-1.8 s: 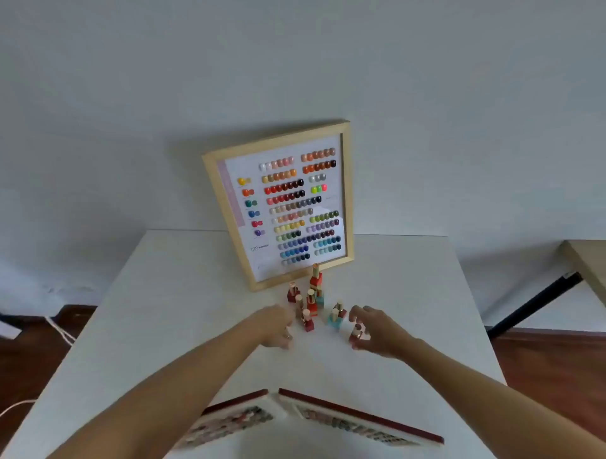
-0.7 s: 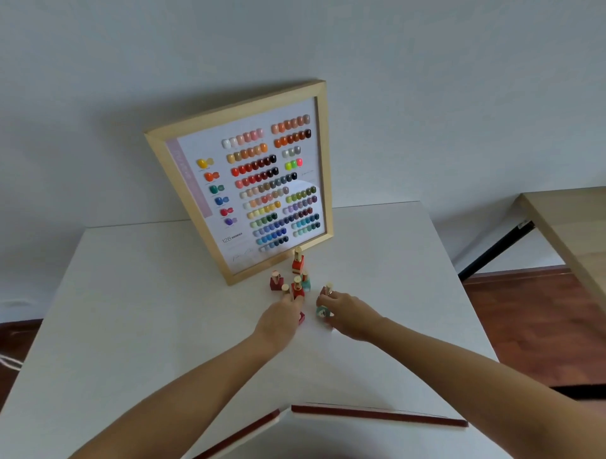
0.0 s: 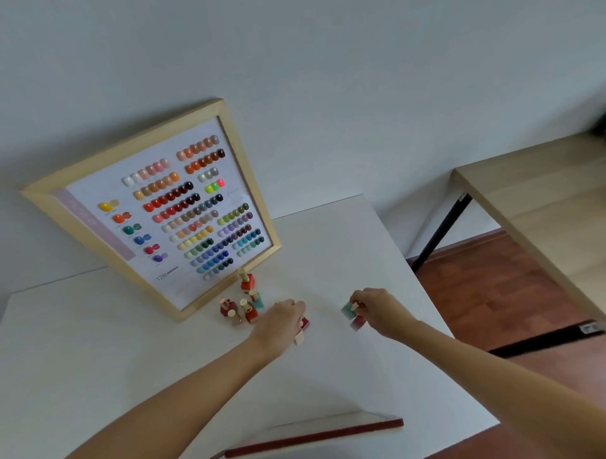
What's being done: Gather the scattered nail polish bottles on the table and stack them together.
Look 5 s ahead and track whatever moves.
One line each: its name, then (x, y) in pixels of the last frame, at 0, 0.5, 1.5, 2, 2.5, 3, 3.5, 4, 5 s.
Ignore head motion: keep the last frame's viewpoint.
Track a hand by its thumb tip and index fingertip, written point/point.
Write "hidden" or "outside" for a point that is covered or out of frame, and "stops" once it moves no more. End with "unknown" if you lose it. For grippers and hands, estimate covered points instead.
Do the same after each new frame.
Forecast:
crimson nail polish bottle: (304, 324) (380, 287) (385, 281) stops
orange-red nail polish bottle: (249, 311) (249, 311) (249, 311) (249, 311) (249, 311) (250, 320) (246, 325) (303, 316) (395, 302)
turquoise nail polish bottle: (349, 309) (400, 285) stops
turquoise nail polish bottle: (257, 300) (257, 300) (257, 300) (257, 300) (257, 300) (257, 300) (270, 304) (338, 309) (409, 308)
dusty pink nail polish bottle: (358, 323) (406, 298) (410, 290) stops
dusty pink nail polish bottle: (281, 308) (281, 308) (281, 308) (281, 308) (281, 308) (280, 309) (279, 311) (348, 321) (423, 319)
beige nail polish bottle: (299, 337) (373, 297) (379, 287) stops
beige nail polish bottle: (235, 317) (235, 317) (235, 317) hidden hidden hidden hidden (293, 327) hidden
left hand: (299, 314)/(298, 314) (377, 276)/(374, 280) (372, 288)/(371, 259) (261, 310)/(257, 282) (245, 312)/(248, 288) (241, 316)/(243, 303) (238, 317)/(236, 311) (299, 306)/(299, 300) (401, 293)/(402, 281)
right hand: (360, 304)/(354, 305) (409, 283)/(403, 281) (398, 293)/(404, 256) (305, 296)/(299, 261) (273, 311)/(257, 281) (258, 304)/(244, 284) (272, 303)/(268, 296) (347, 309)/(344, 304) (423, 308)/(417, 298)

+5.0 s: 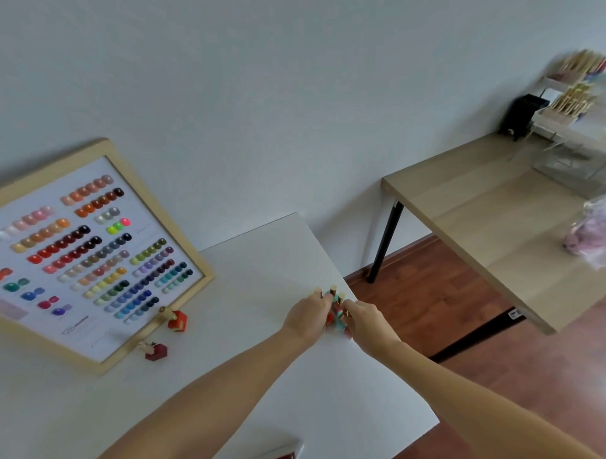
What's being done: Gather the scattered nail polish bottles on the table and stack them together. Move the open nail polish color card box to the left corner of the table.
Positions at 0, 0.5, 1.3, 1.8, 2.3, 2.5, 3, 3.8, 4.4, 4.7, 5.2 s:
open nail color card box: (282, 452) (282, 452) (282, 452) (282, 452) (282, 452) (282, 452) (282, 452) (282, 452) (282, 452) (282, 452) outside
dark red nail polish bottle: (155, 351) (155, 351) (155, 351) (159, 350) (195, 341) (240, 337) (319, 340) (331, 340) (326, 341) stops
orange-red nail polish bottle: (176, 321) (176, 321) (176, 321) (178, 322) (230, 329) (272, 330) (346, 349) (349, 341) (343, 364) hidden hidden
left hand: (325, 309)/(327, 297) (323, 313)/(316, 293) (135, 354)/(139, 316) (141, 349)/(145, 344) (184, 334)/(188, 326) (231, 328)/(235, 321) (315, 331)/(319, 328) (327, 331)/(327, 329) (258, 339)/(257, 311) (146, 416)/(141, 376) outside
right hand: (349, 321)/(344, 311) (342, 307)/(346, 291) (184, 321)/(169, 303) (186, 315)/(172, 316) (234, 318)/(229, 315) (276, 322)/(273, 316) (352, 341)/(347, 335) (346, 339)/(346, 328) (317, 338)/(320, 324) (258, 374)/(261, 364) outside

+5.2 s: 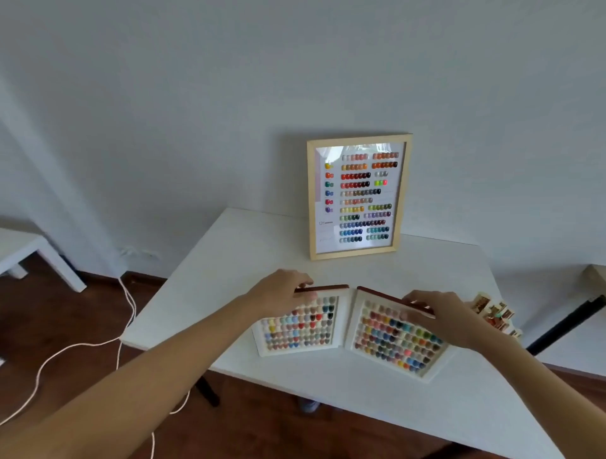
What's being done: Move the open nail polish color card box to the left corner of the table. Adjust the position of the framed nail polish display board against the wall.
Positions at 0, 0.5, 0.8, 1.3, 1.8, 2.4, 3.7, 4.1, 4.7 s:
open nail color card box: (350, 326) (344, 318) (311, 292) (239, 263) (207, 241) (202, 240) (193, 244) stops
left hand: (316, 294)/(312, 286) (302, 291)/(294, 290) (270, 271)/(265, 269) (191, 244)/(187, 245) (164, 221)/(157, 226) (164, 219)/(157, 224) (322, 204)/(318, 187) (320, 209)/(315, 176) (318, 204)/(311, 175)
right hand: (403, 312)/(400, 304) (395, 299)/(392, 300) (355, 262)/(354, 263) (264, 224)/(265, 227) (224, 201)/(224, 202) (218, 201)/(218, 201) (406, 199)/(405, 188) (399, 210)/(404, 179) (390, 205)/(401, 177)

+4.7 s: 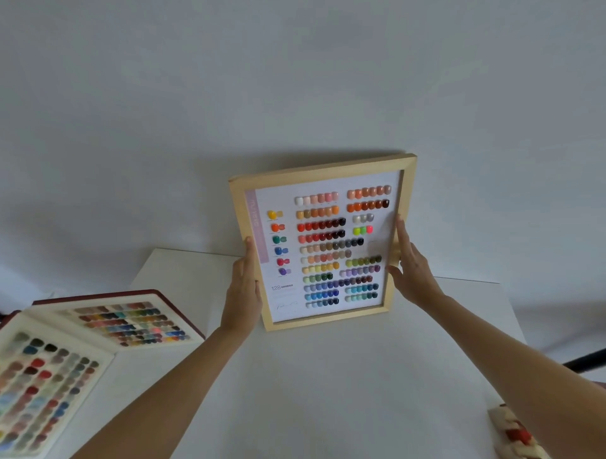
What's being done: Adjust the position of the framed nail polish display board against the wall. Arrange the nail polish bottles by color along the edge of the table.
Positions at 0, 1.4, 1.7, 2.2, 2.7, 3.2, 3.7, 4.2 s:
wood-framed nail color display board: (325, 243) (329, 228) (315, 223) stops
dusty pink nail polish bottle: hidden hidden hidden hidden outside (583, 456) outside outside
beige nail polish bottle: hidden hidden (511, 447) (511, 447) (511, 447) (512, 443) (491, 445) (492, 447)
left hand: (266, 274)/(247, 237) (271, 250)/(259, 208) (305, 268)/(299, 230) (433, 375)/(459, 338) outside/(552, 441) outside/(543, 446) (514, 451)/(522, 445) (514, 444)/(523, 437)
right hand: (379, 264)/(394, 221) (396, 273)/(409, 229) (467, 314)/(486, 267) outside outside/(604, 452) (590, 454)/(570, 436) outside outside

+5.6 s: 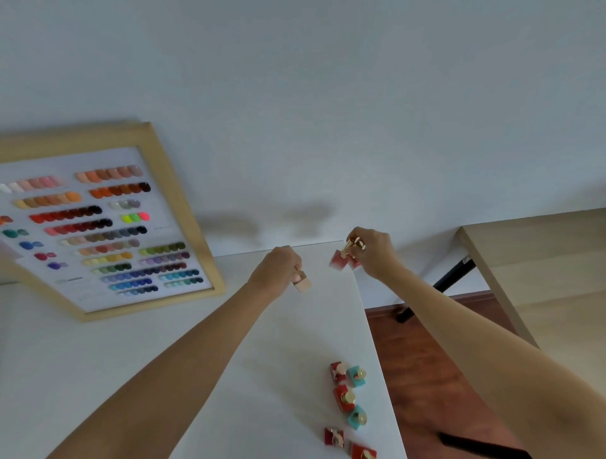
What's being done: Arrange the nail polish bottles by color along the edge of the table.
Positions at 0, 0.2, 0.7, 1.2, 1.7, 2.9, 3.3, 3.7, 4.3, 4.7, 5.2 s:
dusty pink nail polish bottle: (354, 260) (344, 249) (340, 244) (334, 254) (334, 254) (330, 251) (335, 245) (338, 244) (334, 244) stops
dusty pink nail polish bottle: (339, 259) (332, 247) (328, 244) (325, 245) (325, 245) (335, 241) (332, 234) stops
beige nail polish bottle: hidden hidden (307, 236) (304, 245) (305, 245) (310, 243) (313, 233) (316, 232) stops
beige nail polish bottle: (302, 282) (305, 268) (311, 260) (312, 256) (312, 257) (312, 255) (315, 246) (318, 245) stops
left hand: (293, 276)/(297, 269) (295, 261)/(299, 256) (304, 251)/(309, 246) (312, 273)/(298, 236) (315, 271)/(305, 241) (316, 266)/(308, 246) (313, 256)/(310, 246) (315, 256)/(314, 248) (316, 254)/(316, 251) (312, 291)/(307, 275) (329, 396)/(341, 391)
right hand: (352, 253)/(351, 247) (344, 243)/(341, 239) (340, 236)/(338, 225) (334, 251)/(334, 239) (330, 268)/(319, 239) (325, 262)/(333, 244) (335, 257)/(342, 239) (336, 258)/(340, 245) (336, 253)/(333, 249) (354, 285)/(355, 270) (393, 396)/(383, 394)

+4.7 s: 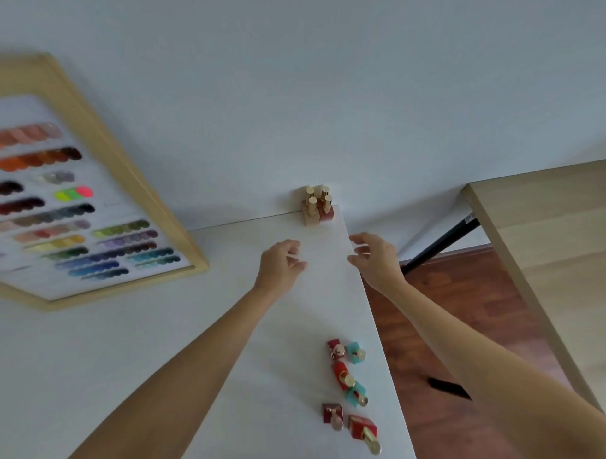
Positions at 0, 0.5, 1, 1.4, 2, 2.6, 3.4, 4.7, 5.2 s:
orange-red nail polish bottle: (343, 375) (343, 375) (344, 375) (325, 381) (304, 305) (308, 299) (310, 279) (290, 275) (269, 233)
orange-red nail polish bottle: (364, 431) (364, 431) (366, 438) (386, 431) (351, 311) (338, 302) (306, 305) (286, 293) (264, 242)
turquoise nail polish bottle: (355, 352) (355, 352) (355, 352) (355, 352) (355, 352) (355, 352) (357, 367) (354, 309) (297, 226)
turquoise nail polish bottle: (357, 395) (357, 395) (357, 395) (357, 395) (357, 395) (357, 395) (357, 395) (360, 325) (300, 238)
left hand: (304, 264)/(298, 246) (326, 382)/(339, 376) (351, 393)/(358, 366) (326, 392)/(323, 383) (304, 305)/(299, 300) (318, 299)/(307, 280) (305, 274)/(309, 272) (284, 280)/(287, 268) (256, 230)/(263, 224)
right hand: (351, 256)/(351, 239) (395, 374)/(385, 375) (366, 456)/(364, 440) (395, 433)/(392, 424) (358, 308)/(357, 292) (346, 308)/(347, 287) (368, 370)/(356, 361) (372, 323)/(366, 314) (306, 230)/(302, 224)

